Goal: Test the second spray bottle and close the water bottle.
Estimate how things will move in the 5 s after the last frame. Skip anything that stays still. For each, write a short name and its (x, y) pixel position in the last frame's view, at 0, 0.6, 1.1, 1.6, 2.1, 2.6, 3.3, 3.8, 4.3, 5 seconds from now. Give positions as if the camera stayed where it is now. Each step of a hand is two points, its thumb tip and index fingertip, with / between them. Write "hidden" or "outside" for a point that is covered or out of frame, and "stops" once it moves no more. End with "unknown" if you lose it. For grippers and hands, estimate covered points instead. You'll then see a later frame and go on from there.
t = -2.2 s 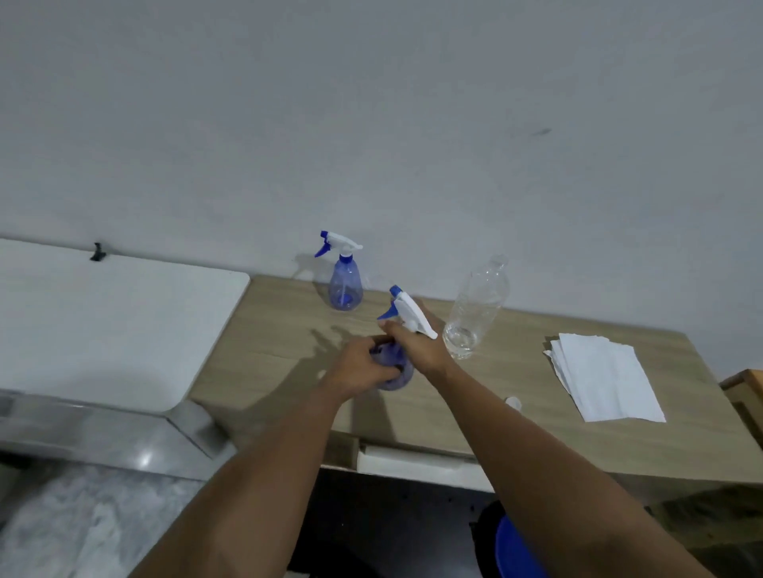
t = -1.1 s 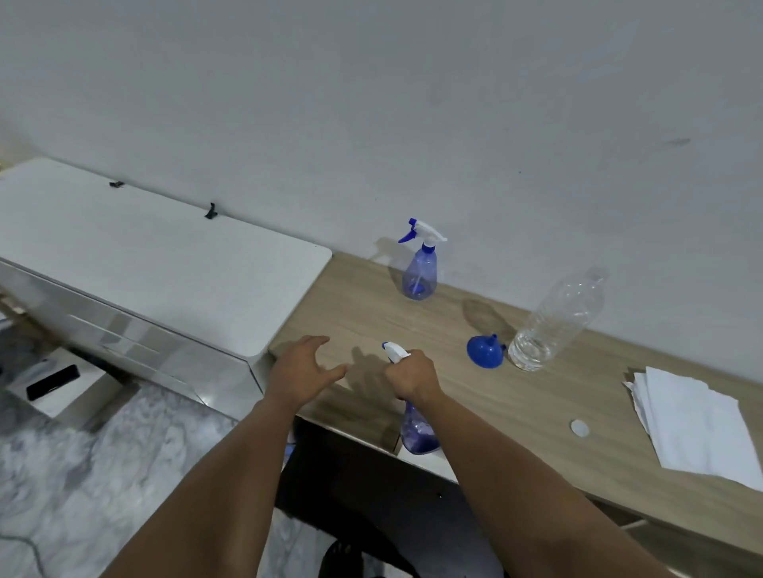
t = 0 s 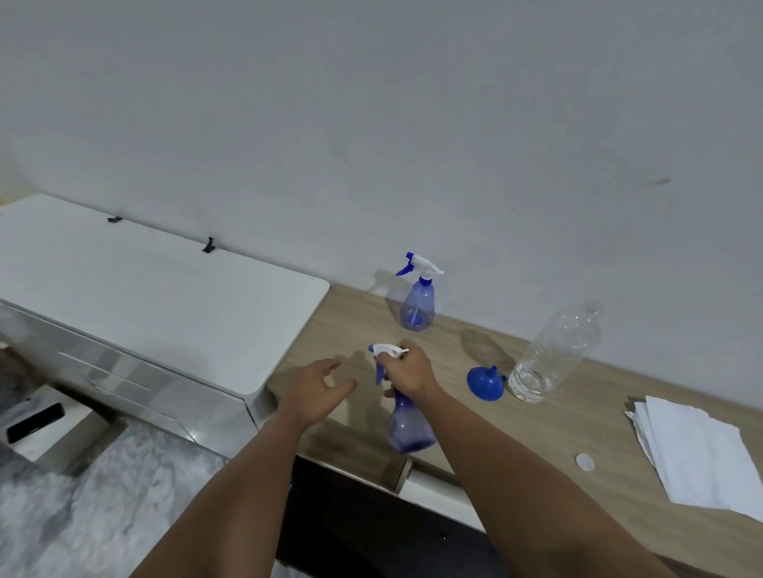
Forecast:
round blue spray bottle: (405, 408) (368, 288) stops
white bottle cap: (585, 461) hidden hidden hidden hidden hidden (635, 374) (629, 313) (623, 315) (613, 315)
left hand: (357, 379)/(340, 361) (364, 296)/(362, 287) unknown
right hand: (377, 357)/(389, 361) (353, 256)/(358, 254) (365, 266)/(364, 266) (373, 261)/(374, 242) (458, 315)/(460, 307) (586, 442)/(581, 426) (616, 375)/(619, 381) (605, 322)/(608, 315) (598, 323)/(602, 313) (588, 321)/(590, 311)

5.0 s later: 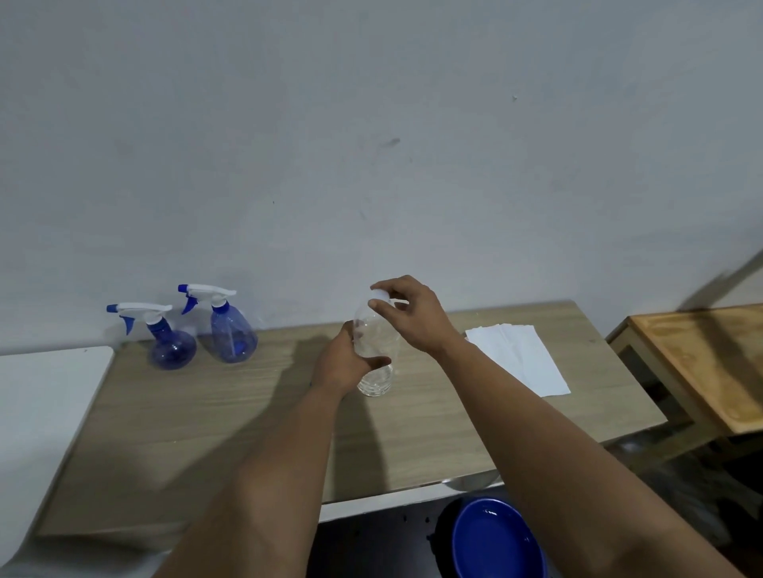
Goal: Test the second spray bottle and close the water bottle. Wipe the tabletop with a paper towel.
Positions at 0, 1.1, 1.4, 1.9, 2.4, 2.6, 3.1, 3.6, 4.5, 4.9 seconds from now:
clear plastic water bottle: (376, 341) (374, 341) (375, 340) (374, 339) (364, 293) (358, 287) (358, 289) (357, 288) (367, 288) (367, 288)
white bottle cap: (379, 296) (375, 294) (376, 298) (377, 295) (365, 246) (359, 241) stops
blue funnel: hidden (332, 382) (333, 383) (334, 380) (325, 337) (324, 334) (323, 335) (322, 335) (312, 337) (312, 337)
left hand: (394, 360)/(365, 326) (345, 403)/(320, 370) (343, 401)/(323, 378) (336, 394)/(325, 371) (328, 349)/(318, 329) (326, 343)/(316, 327) (323, 344)/(316, 331) (326, 343)/(312, 329) (480, 373)/(468, 352) (505, 368)/(488, 352)
right hand: (371, 304)/(373, 291) (353, 361)/(382, 323) (355, 367)/(378, 335) (353, 363)/(378, 334) (347, 321)/(370, 294) (342, 314)/(363, 287) (343, 313)/(364, 287) (343, 320)/(370, 285) (508, 369)/(517, 351) (527, 359)/(528, 353)

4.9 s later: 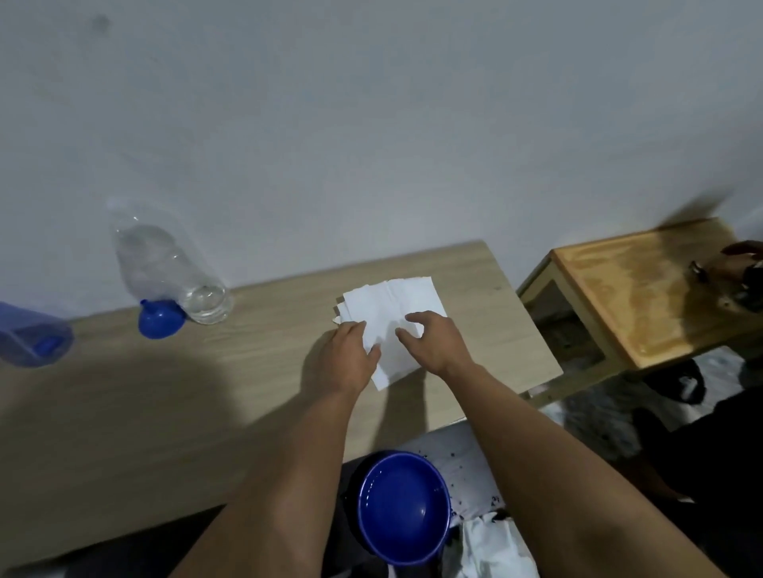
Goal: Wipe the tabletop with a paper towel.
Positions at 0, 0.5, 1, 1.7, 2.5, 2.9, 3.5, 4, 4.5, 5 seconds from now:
single white paper towel: hidden hidden hidden hidden (380, 331) (379, 331) (342, 335) (71, 357) outside outside
left hand: (375, 341)/(361, 321) (375, 334)/(360, 314) (368, 329)/(355, 320) (355, 333)/(357, 335) (350, 303)/(349, 301) (358, 309)/(347, 286) (337, 323)/(336, 313) (35, 337)/(37, 324) outside outside
right hand: (399, 329)/(408, 317) (399, 317)/(403, 306) (400, 321)/(404, 312) (402, 325)/(406, 317) (407, 331)/(410, 324) (407, 326)/(410, 320) (380, 306)/(380, 304) (117, 296)/(136, 313) outside outside

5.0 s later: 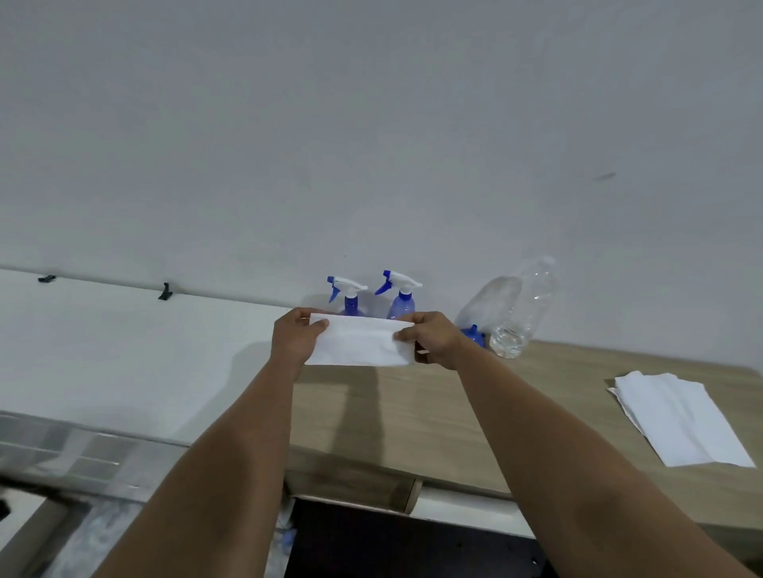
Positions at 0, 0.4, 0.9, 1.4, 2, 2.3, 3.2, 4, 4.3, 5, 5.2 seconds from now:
single white paper towel: (360, 341) (360, 365) (358, 386) (356, 372) (408, 374) (488, 389) (550, 435) (301, 411) (335, 438) (593, 469) (622, 478)
left hand: (325, 323)/(323, 316) (331, 345)/(328, 334) (320, 361)/(308, 346) (324, 355)/(311, 344) (364, 375)/(349, 359) (415, 391)/(398, 375) (384, 407)/(368, 387) (259, 399)/(248, 379) (302, 397)/(289, 378) (470, 419)/(447, 397) (496, 426)/(471, 402)
right hand: (396, 339)/(393, 330) (387, 359)/(389, 352) (333, 390)/(343, 367) (333, 392)/(346, 366) (392, 398)/(406, 370) (463, 412)/(485, 385) (488, 433)/(537, 430) (261, 454)/(287, 410) (306, 497)/(326, 440) (563, 516)/(585, 466) (609, 516)/(609, 474)

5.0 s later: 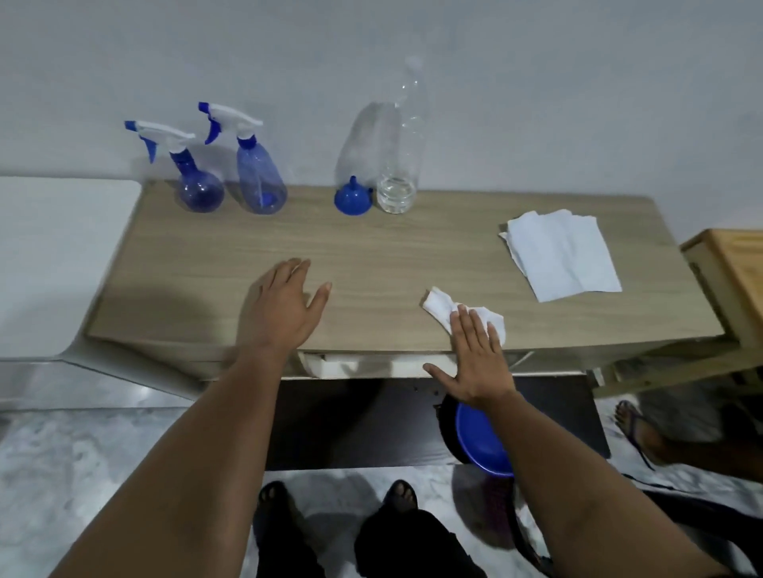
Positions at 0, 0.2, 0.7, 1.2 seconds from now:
single white paper towel: (464, 316) (495, 320) (479, 346) (636, 380)
left hand: (324, 285)/(305, 264) (353, 288)/(332, 265) (428, 280)/(420, 261) (633, 360)/(620, 352)
right hand: (430, 363)/(459, 314) (479, 354)/(485, 318) (484, 336)/(475, 335) (666, 353)/(637, 350)

